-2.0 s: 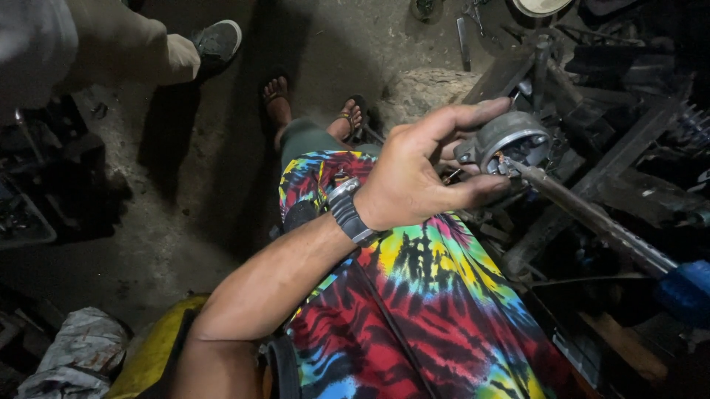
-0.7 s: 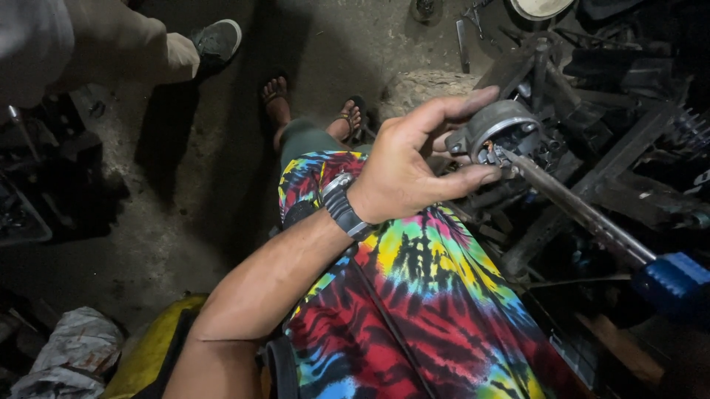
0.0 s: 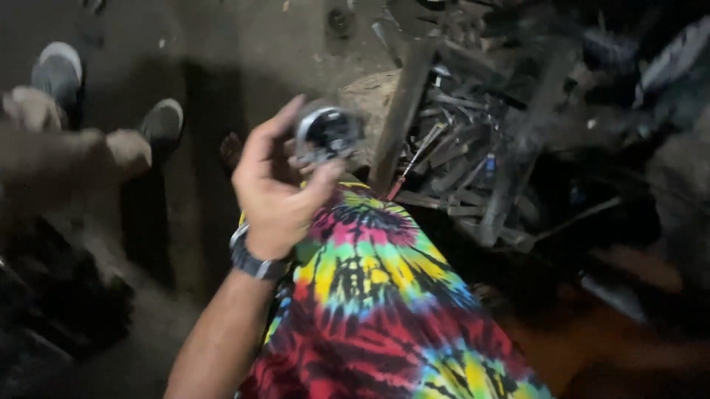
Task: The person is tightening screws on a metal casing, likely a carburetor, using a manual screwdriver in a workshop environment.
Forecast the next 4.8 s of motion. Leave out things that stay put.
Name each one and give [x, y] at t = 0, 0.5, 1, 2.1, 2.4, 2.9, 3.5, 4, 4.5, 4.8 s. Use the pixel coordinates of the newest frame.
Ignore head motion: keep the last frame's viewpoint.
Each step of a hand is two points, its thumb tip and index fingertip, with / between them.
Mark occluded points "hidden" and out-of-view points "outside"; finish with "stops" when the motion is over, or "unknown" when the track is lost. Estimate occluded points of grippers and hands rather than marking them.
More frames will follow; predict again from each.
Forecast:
round metal casing: [327, 133] [375, 131] [326, 146] [341, 154] [345, 153] [375, 165] [368, 162] [377, 163] [373, 160] [366, 158]
blue-handled soldering iron: hidden [555, 219] [511, 164] [512, 164] [511, 164] [523, 167] stops
left hand: [342, 164]/[298, 111] [384, 160]/[350, 94] [346, 175]/[301, 116] [354, 186]/[313, 123] [359, 183]/[318, 121] [389, 197]/[351, 135] [384, 189]/[341, 129] [389, 196]/[349, 133] [381, 193]/[348, 131] [370, 192]/[344, 128]

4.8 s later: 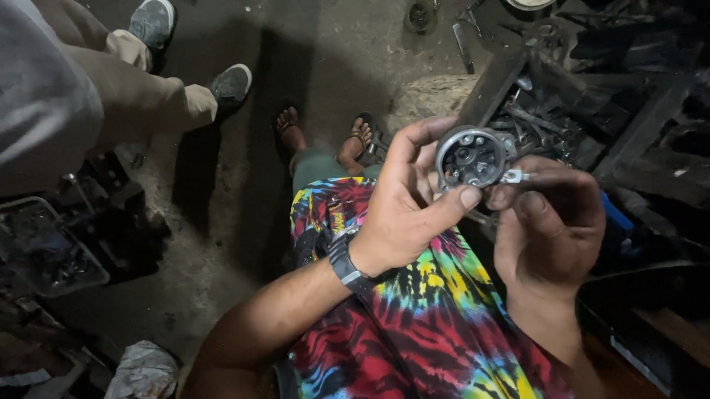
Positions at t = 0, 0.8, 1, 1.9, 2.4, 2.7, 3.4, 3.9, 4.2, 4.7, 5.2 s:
round metal casing: [472, 158] [466, 153] [468, 154] [441, 155] [434, 152] [440, 150] [456, 155] [482, 155] [486, 152] [481, 146] [479, 156]
small copper wire piece: hidden hidden hidden [516, 172] [517, 178] [520, 178] [516, 182] [521, 180] [511, 166] [494, 142] [508, 137]
left hand: [473, 194]/[453, 124] [468, 189]/[445, 118] [470, 192]/[448, 120] [459, 188]/[431, 109] [452, 185]/[425, 106] [457, 187]/[428, 99] [467, 202]/[460, 129] [490, 183]/[493, 144] [496, 170]/[499, 148] [495, 148]/[491, 136] [488, 128]/[488, 106]
right hand: [523, 196]/[530, 190] [526, 197]/[537, 179] [525, 197]/[536, 179] [526, 181]/[536, 183] [530, 177]/[528, 192] [534, 177]/[526, 189] [532, 181]/[525, 190] [525, 181]/[534, 198] [518, 181]/[533, 191] [575, 175]/[675, 135] [517, 150]/[533, 146]

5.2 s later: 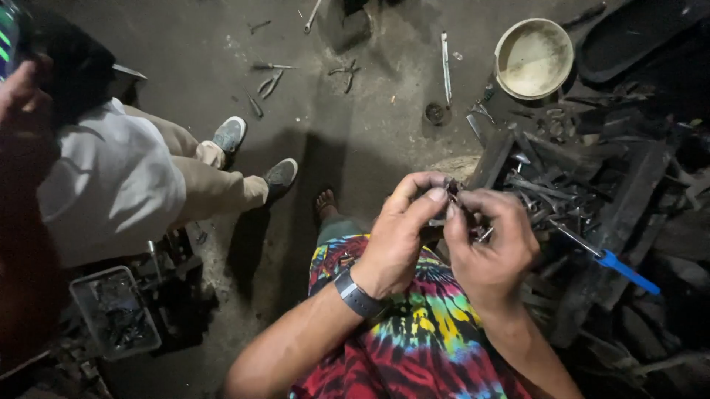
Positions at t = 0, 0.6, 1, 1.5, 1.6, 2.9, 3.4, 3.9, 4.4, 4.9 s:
round metal casing: [439, 211] [431, 211] [456, 235] [449, 244] [448, 251] [466, 231] [440, 236] [396, 135] [350, 127] [336, 108]
small copper wire piece: [453, 194] [491, 188] [484, 190] [478, 184] [481, 190] hidden [475, 185] [430, 129] [370, 56] [368, 32]
left hand: [440, 189]/[443, 174] [410, 190]/[424, 163] [456, 230]/[471, 189] [442, 225]/[470, 187] [437, 225]/[474, 195] [442, 237]/[465, 199] [435, 209]/[466, 188] [378, 116]/[404, 93] [326, 95]/[377, 67] [299, 106]/[352, 71]
right hand: [454, 202]/[466, 198] [493, 197]/[506, 189] [482, 196]/[497, 194] [513, 194]/[512, 183] [504, 191]/[500, 183] [490, 188]/[483, 189] [481, 177]/[477, 182] [538, 85]/[683, 47] [474, 75]/[594, 12] [401, 55]/[409, 38]

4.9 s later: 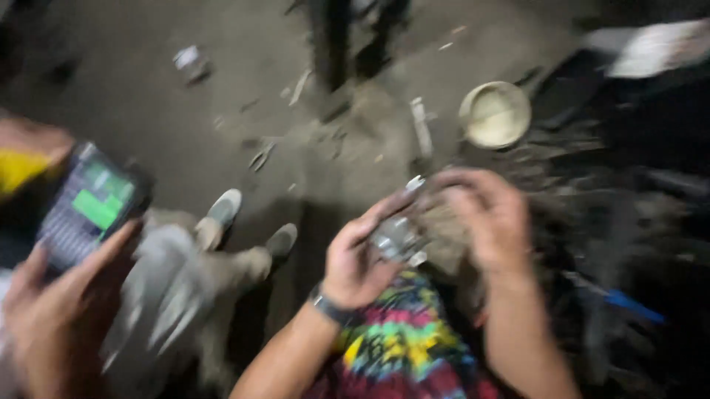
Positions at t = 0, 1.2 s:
round metal casing: [397, 239] [337, 110]
left hand: [368, 244]/[402, 208] [315, 108]/[320, 84]
right hand: [436, 192]/[437, 176] [351, 136]/[359, 99]

